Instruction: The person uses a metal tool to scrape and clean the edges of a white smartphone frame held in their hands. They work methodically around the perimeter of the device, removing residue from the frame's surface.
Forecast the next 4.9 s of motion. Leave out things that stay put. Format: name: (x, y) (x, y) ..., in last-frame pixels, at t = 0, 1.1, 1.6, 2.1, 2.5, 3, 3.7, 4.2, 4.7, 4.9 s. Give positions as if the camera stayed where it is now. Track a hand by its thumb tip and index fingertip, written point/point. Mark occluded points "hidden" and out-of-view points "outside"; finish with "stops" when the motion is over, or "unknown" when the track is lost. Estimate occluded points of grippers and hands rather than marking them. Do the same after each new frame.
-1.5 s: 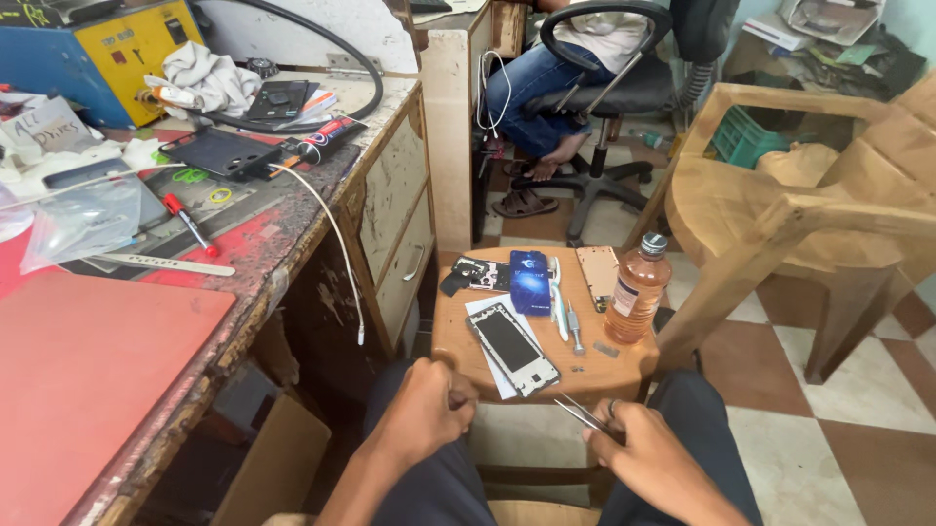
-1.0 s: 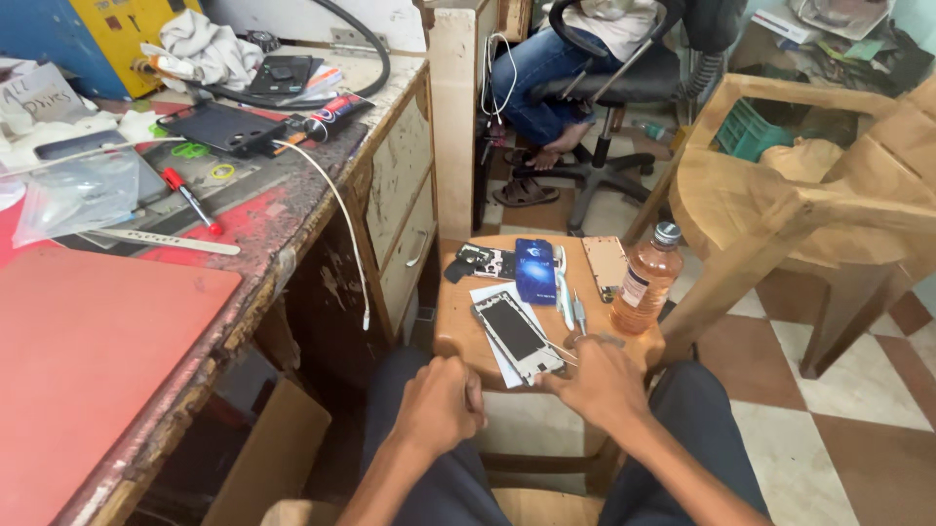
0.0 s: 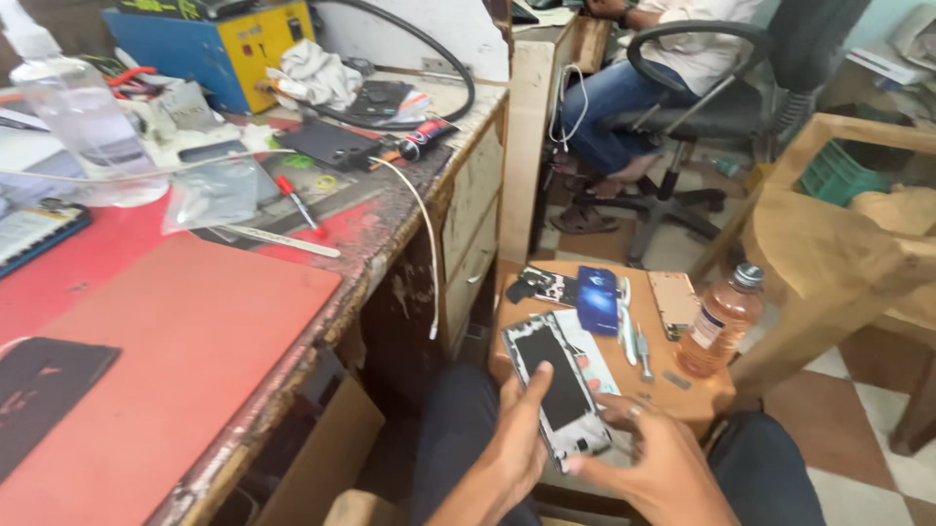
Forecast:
white and black smartphone frame: (556, 390) (568, 411) (573, 415) (578, 419) (578, 415) (587, 426) (560, 410) (557, 404) (592, 442) (597, 442)
metal tweezers: hidden (578, 422) (579, 432) (583, 440) (580, 435) (644, 399) (644, 445) (640, 444) (639, 401) (646, 401)
left hand: (542, 359)/(563, 349) (512, 359)/(591, 369) (525, 361)/(596, 372) (530, 366)/(600, 382) (528, 362)/(608, 384) (588, 399)/(612, 383) (600, 403)/(594, 379) (593, 398)/(589, 379) (587, 391)/(610, 394) (593, 399)/(612, 394)
right hand: (574, 445)/(598, 402) (619, 472)/(580, 415) (628, 485)/(583, 421) (583, 462)/(583, 434) (595, 450)/(597, 466) (645, 402)/(638, 431) (633, 415)/(623, 451) (632, 423)/(629, 459) (640, 411)/(634, 379) (647, 416)/(639, 379)

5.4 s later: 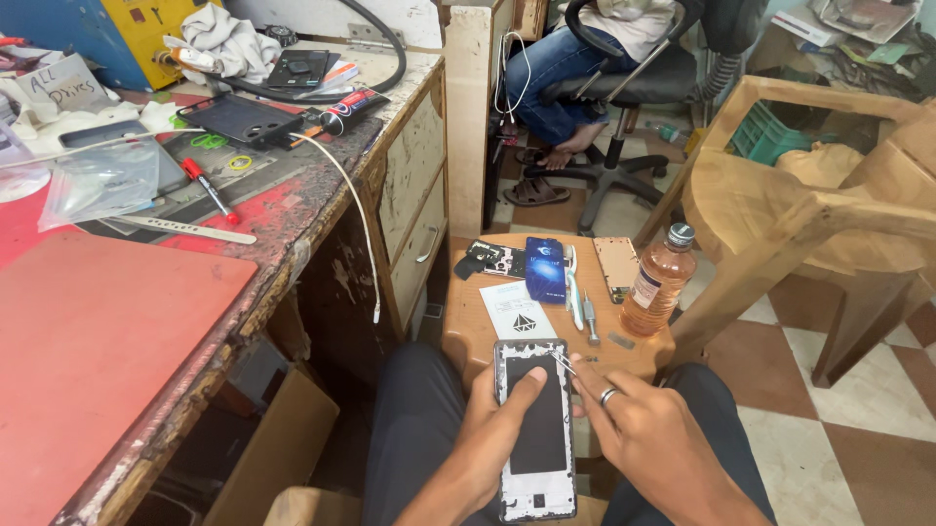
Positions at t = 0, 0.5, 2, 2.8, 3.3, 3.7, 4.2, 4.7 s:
white and black smartphone frame: (534, 428) (535, 429) (528, 443) (528, 446) (521, 455) (516, 455) (517, 445) (514, 441)
left hand: (540, 372)/(551, 369) (541, 371)/(553, 361) (545, 375)/(553, 373) (542, 377)/(547, 376) (544, 384)/(550, 380) (545, 390)/(554, 383) (545, 383)/(554, 378) (536, 375)/(543, 369)
right hand: (586, 402)/(572, 359) (584, 401)/(571, 362) (593, 413)/(565, 374) (597, 419)/(562, 375) (599, 428)/(554, 378) (588, 420)/(555, 382) (582, 402)/(567, 373) (586, 409)/(570, 384)

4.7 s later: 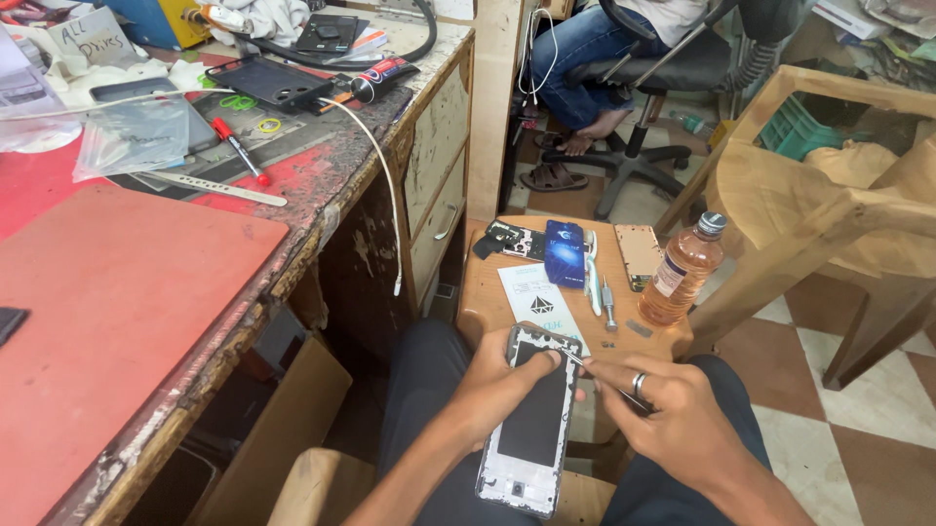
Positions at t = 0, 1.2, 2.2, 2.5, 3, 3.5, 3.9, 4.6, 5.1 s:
white and black smartphone frame: (531, 419) (528, 418) (532, 413) (534, 411) (543, 408) (551, 407) stops
metal tweezers: (608, 383) (600, 383) (591, 379) (587, 377) (592, 372) (598, 373) (587, 370) (596, 365) (597, 361)
right hand: (606, 392)/(591, 367) (597, 395)/(580, 369) (589, 389)/(586, 388) (590, 387)/(577, 390) (593, 387)/(589, 385) (589, 383)/(591, 367) (593, 380)/(581, 382) (606, 370)/(594, 362) (605, 369)/(597, 361)

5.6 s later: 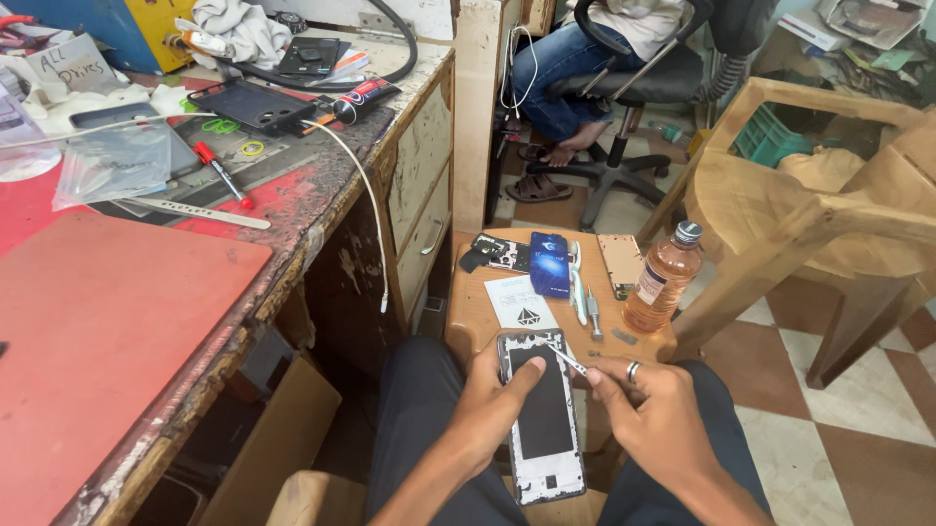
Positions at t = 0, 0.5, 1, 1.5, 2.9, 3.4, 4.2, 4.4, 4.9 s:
white and black smartphone frame: (541, 415) (542, 419) (539, 418) (519, 375) (538, 326) stops
metal tweezers: (584, 371) (577, 373) (580, 381) (609, 347) (574, 419) (586, 408) (580, 401) (589, 399) (581, 403)
left hand: (540, 360)/(543, 343) (541, 365)/(545, 347) (541, 364)/(543, 346) (507, 333)/(504, 324) (537, 421)/(532, 416) (484, 342)/(488, 348) (532, 401)/(534, 398) (512, 380)/(516, 375) (553, 403)/(558, 389)
right hand: (592, 377)/(585, 368) (587, 381)/(584, 385) (580, 382)/(566, 358) (618, 358)/(606, 346) (568, 425)/(562, 430) (586, 411)/(573, 405) (582, 410)/(572, 403) (589, 408)/(578, 404) (582, 413)/(573, 413)

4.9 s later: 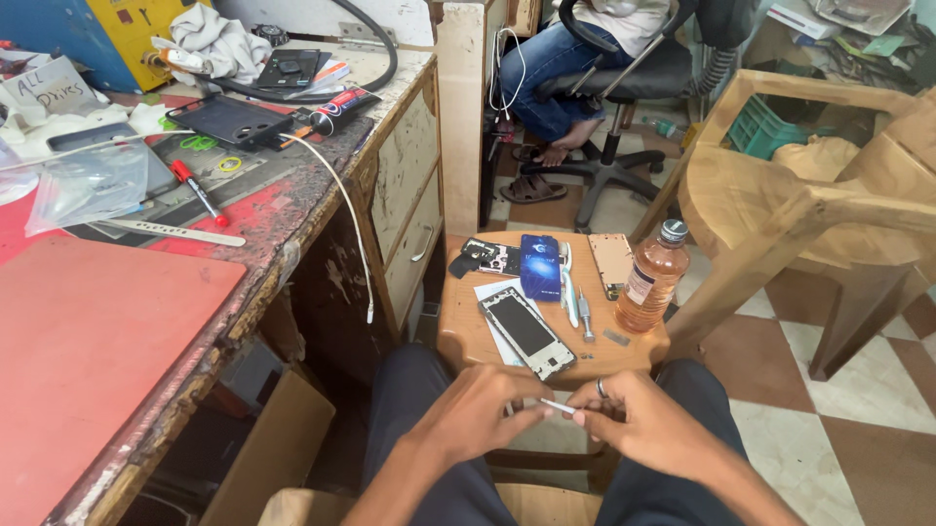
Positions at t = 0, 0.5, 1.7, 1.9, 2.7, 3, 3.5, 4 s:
white and black smartphone frame: (525, 333) (525, 333) (530, 329) (519, 363) (538, 470) (537, 472) (532, 469) (523, 472)
metal tweezers: (573, 411) (586, 416) (558, 307) (563, 335) (605, 416) stops
left hand: (543, 414)/(548, 399) (499, 370)/(517, 376) (502, 352)/(477, 342) (504, 339)/(493, 344) (561, 422)/(565, 401) (563, 428)/(565, 406) (559, 424)/(561, 403) (555, 428)/(557, 399)
right hand: (575, 421)/(566, 422) (589, 410)/(581, 427) (522, 356)/(558, 346) (512, 394)/(531, 372) (611, 429)/(602, 399) (611, 434)/(602, 406) (629, 457)/(597, 408) (631, 464)/(593, 405)

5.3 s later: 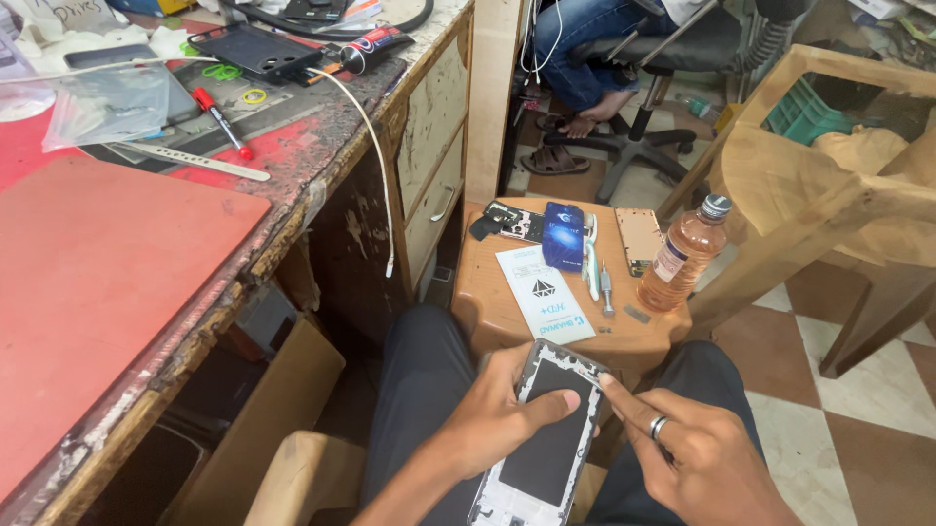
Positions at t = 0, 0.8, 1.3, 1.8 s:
right hand: (635, 435)/(605, 383) (637, 441)/(603, 379) (631, 436)/(598, 379) (628, 414)/(605, 370)

